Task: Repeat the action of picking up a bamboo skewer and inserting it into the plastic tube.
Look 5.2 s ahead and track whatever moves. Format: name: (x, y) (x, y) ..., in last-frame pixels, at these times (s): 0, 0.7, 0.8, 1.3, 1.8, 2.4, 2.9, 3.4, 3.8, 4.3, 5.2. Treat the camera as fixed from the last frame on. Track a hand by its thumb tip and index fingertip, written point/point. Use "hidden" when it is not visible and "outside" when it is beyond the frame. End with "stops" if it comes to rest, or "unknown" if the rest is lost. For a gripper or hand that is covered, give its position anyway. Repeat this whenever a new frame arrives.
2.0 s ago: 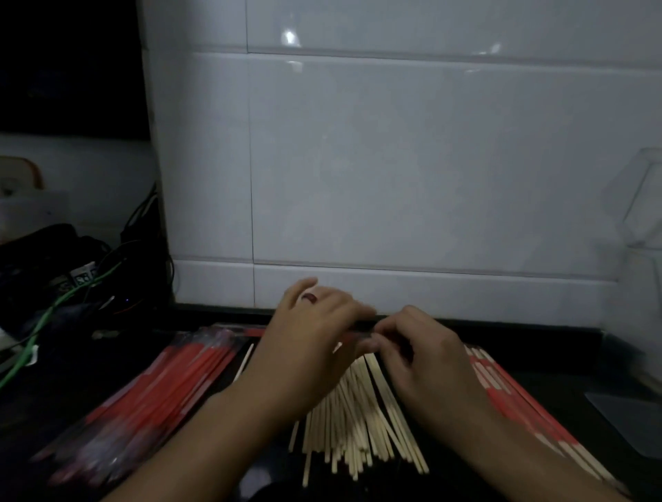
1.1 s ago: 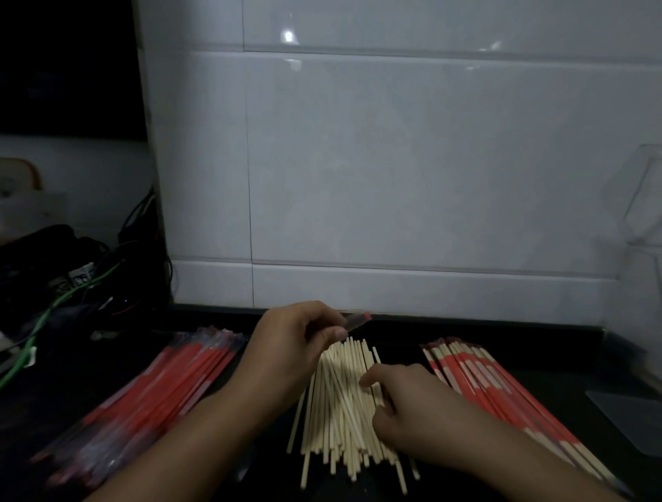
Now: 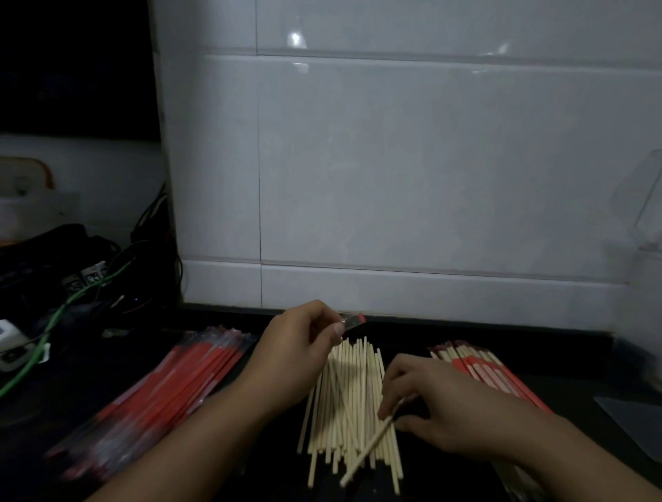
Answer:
bamboo skewer: (376, 437) (480, 285) (477, 287) (446, 299) (402, 323) (298, 365) stops
bamboo skewer: (391, 414) (391, 414) (391, 414) (391, 414) (391, 414) (391, 414) (395, 405) (425, 312) (465, 292) (465, 294) (452, 301)
left hand: (341, 322)/(346, 328) (359, 332)/(364, 338) (359, 333)/(364, 338) (366, 335)/(371, 340) (361, 334)/(366, 340) (359, 332)/(363, 340) (357, 329)/(360, 335) (352, 322)/(359, 330) (348, 324)/(357, 334) (353, 326)/(360, 338) (357, 329)/(365, 337)
right hand: (387, 416)/(373, 413) (478, 282)/(477, 272) (477, 284)/(474, 274) (444, 298)/(440, 289) (449, 311)/(483, 259) (374, 370)/(356, 334) (387, 420)/(363, 375) (416, 328)/(406, 316) (527, 260)/(492, 276) (520, 266)/(488, 279) (506, 268)/(479, 282)

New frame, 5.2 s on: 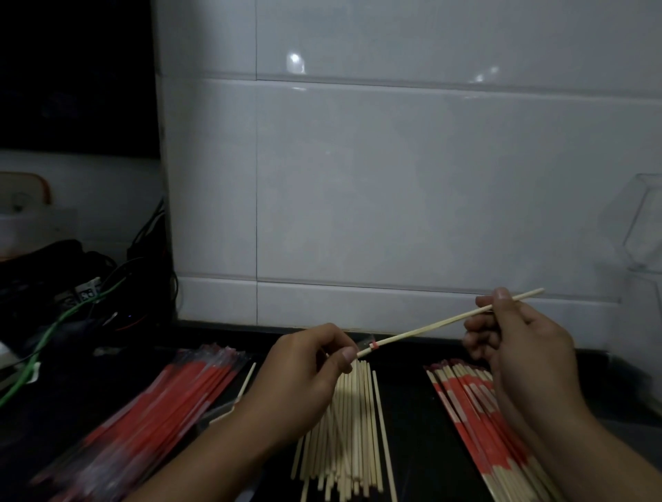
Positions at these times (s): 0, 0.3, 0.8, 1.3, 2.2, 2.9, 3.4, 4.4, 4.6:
red and clear plastic sleeve: (290, 383) (292, 383) (293, 385) (295, 390) (370, 367) (509, 432) hidden hidden hidden
red and clear plastic sleeve: hidden hidden hidden hidden hidden hidden hidden (301, 333) (283, 311)
bamboo skewer: (292, 386) (294, 386) (295, 388) (297, 393) (370, 369) (509, 434) hidden hidden hidden
bamboo skewer: (447, 322) (440, 322) (371, 338) (296, 387) (368, 365) (512, 432) hidden hidden hidden
left hand: (353, 349)/(360, 358) (354, 352)/(362, 361) (353, 349)/(363, 353) (355, 353)/(364, 356) (376, 366)/(377, 367) (248, 348)/(225, 357) (245, 357)/(231, 369) (318, 309)/(316, 314) (311, 292)/(313, 281)
right hand: (500, 289)/(473, 302) (490, 290)/(465, 302) (441, 321)/(461, 278) (381, 367)/(369, 332) (453, 308)/(435, 319) (473, 390)/(486, 411) (391, 374)/(395, 380) (383, 436)/(369, 414) (376, 426)/(369, 431)

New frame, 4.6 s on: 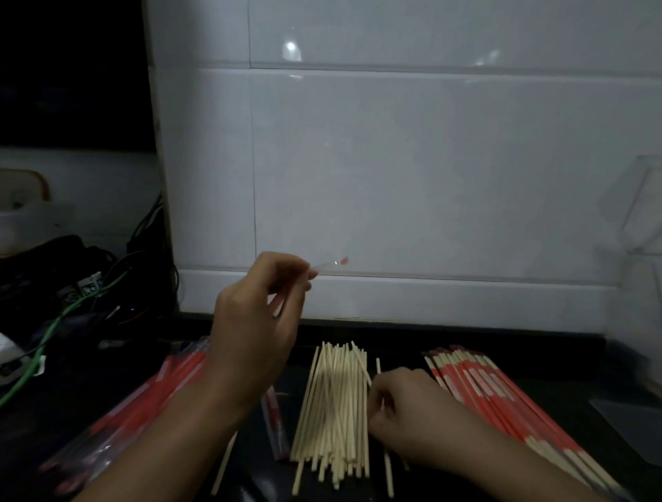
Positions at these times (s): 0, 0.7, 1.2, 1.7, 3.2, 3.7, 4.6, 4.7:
red and clear plastic sleeve: (281, 300) (285, 350) (289, 355) (289, 362) (288, 367) (286, 366) (294, 367) (294, 366)
bamboo skewer: (382, 409) (451, 292) (448, 297) (414, 313) (288, 369) (286, 368) (293, 369) (293, 368)
bamboo skewer: (385, 426) (385, 426) (385, 426) (385, 426) (385, 426) (370, 427) (405, 333) (406, 321)
left hand: (309, 281)/(310, 270) (340, 317)/(342, 326) (342, 323)/(345, 331) (350, 329)/(351, 339) (347, 322)/(348, 331) (337, 317)/(340, 329) (345, 327)/(352, 335) (347, 326)/(352, 334)
right hand: (376, 410)/(369, 416) (496, 267)/(465, 284) (495, 272)/(466, 287) (421, 305)/(403, 307) (384, 386)/(373, 380) (362, 471)/(353, 475) (480, 292)/(471, 279) (483, 293)/(472, 282)

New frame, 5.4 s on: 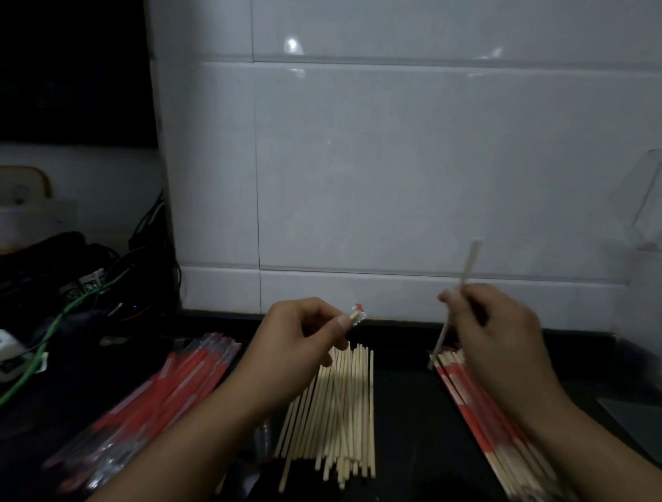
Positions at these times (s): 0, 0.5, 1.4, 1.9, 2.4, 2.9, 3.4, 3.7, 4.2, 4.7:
red and clear plastic sleeve: (294, 364) (302, 370) (302, 374) (298, 381) (345, 371) (384, 355) (504, 413) hidden hidden hidden
red and clear plastic sleeve: (263, 417) (263, 417) (263, 417) (263, 417) (263, 417) (263, 417) (263, 417) (276, 401) (283, 399) (309, 347)
bamboo skewer: (294, 366) (302, 372) (302, 376) (298, 383) (345, 373) (382, 362) (504, 416) hidden hidden hidden
bamboo skewer: (455, 303) (463, 296) (389, 327) (297, 379) (343, 369) (379, 358) (508, 414) hidden hidden hidden
left hand: (346, 316)/(351, 326) (363, 334)/(368, 342) (368, 339)/(370, 348) (367, 338)/(369, 348) (381, 350)/(385, 351) (382, 345)/(379, 340) (274, 371)/(253, 365) (265, 371)/(266, 361) (299, 372)/(275, 366) (309, 315)/(317, 315)
right hand: (453, 285)/(441, 305) (489, 277)/(465, 287) (413, 319)/(416, 289) (383, 358)/(364, 334) (417, 314)/(405, 326) (408, 320)/(388, 332) (464, 363)/(472, 360) (385, 371)/(383, 361) (345, 407)/(352, 386) (353, 406)/(334, 379)

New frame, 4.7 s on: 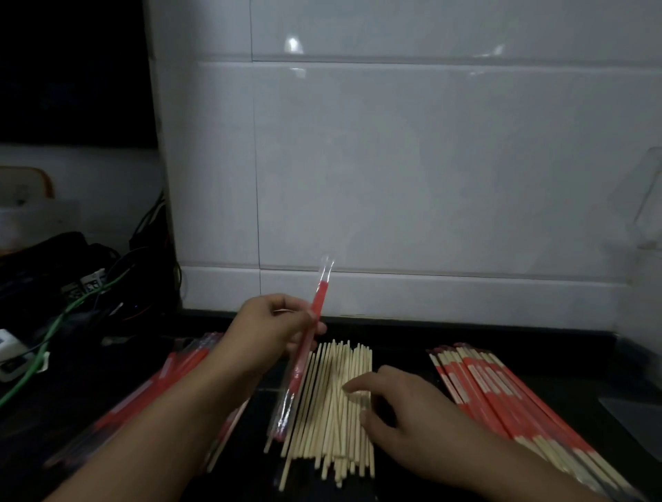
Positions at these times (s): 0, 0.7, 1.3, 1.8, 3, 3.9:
red and clear plastic sleeve: (303, 347) (294, 327) (322, 307) (335, 307) (289, 343) (287, 349)
bamboo skewer: hidden (352, 413) (444, 305) (421, 306) (460, 296) (335, 326)
left hand: (308, 314)/(315, 315) (290, 285)/(288, 263) (306, 301)/(310, 273) (324, 311)/(318, 262) (345, 321)/(351, 326) (344, 322)/(350, 322)
right hand: (352, 406)/(333, 378) (368, 436)/(358, 424) (442, 315)/(428, 316) (397, 337)/(400, 321) (526, 266)/(497, 278) (416, 329)/(409, 284)

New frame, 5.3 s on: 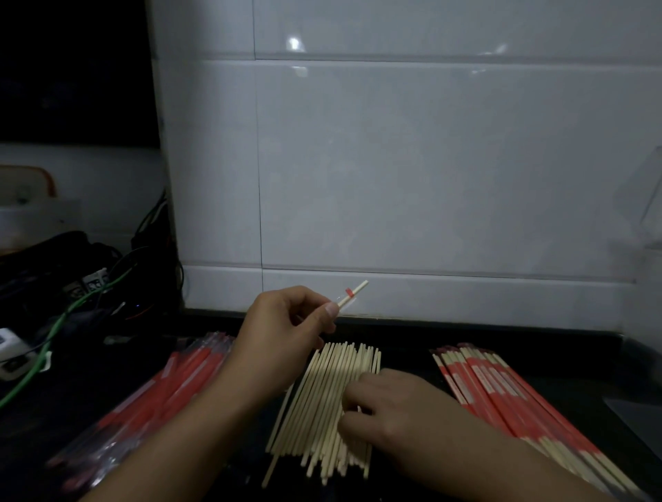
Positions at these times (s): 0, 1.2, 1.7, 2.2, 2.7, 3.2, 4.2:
red and clear plastic sleeve: (290, 347) (296, 362) (303, 366) (301, 370) (320, 381) (340, 354) (365, 357)
bamboo skewer: (300, 338) (309, 355) (317, 361) (302, 372) (320, 384) (340, 358) (365, 359)
bamboo skewer: (364, 414) (462, 294) (444, 302) (300, 368) (318, 379) (339, 352) (363, 355)
left hand: (332, 305)/(337, 312) (354, 331)/(356, 337) (363, 339)/(365, 347) (362, 337)/(362, 345) (386, 355)/(385, 355) (370, 350)/(375, 349) (372, 360)/(372, 361)
right hand: (354, 439)/(353, 435) (529, 267)/(545, 241) (503, 276)/(511, 250) (387, 366)/(374, 312) (396, 337)/(389, 338) (419, 326)/(407, 331) (441, 304)/(428, 303)

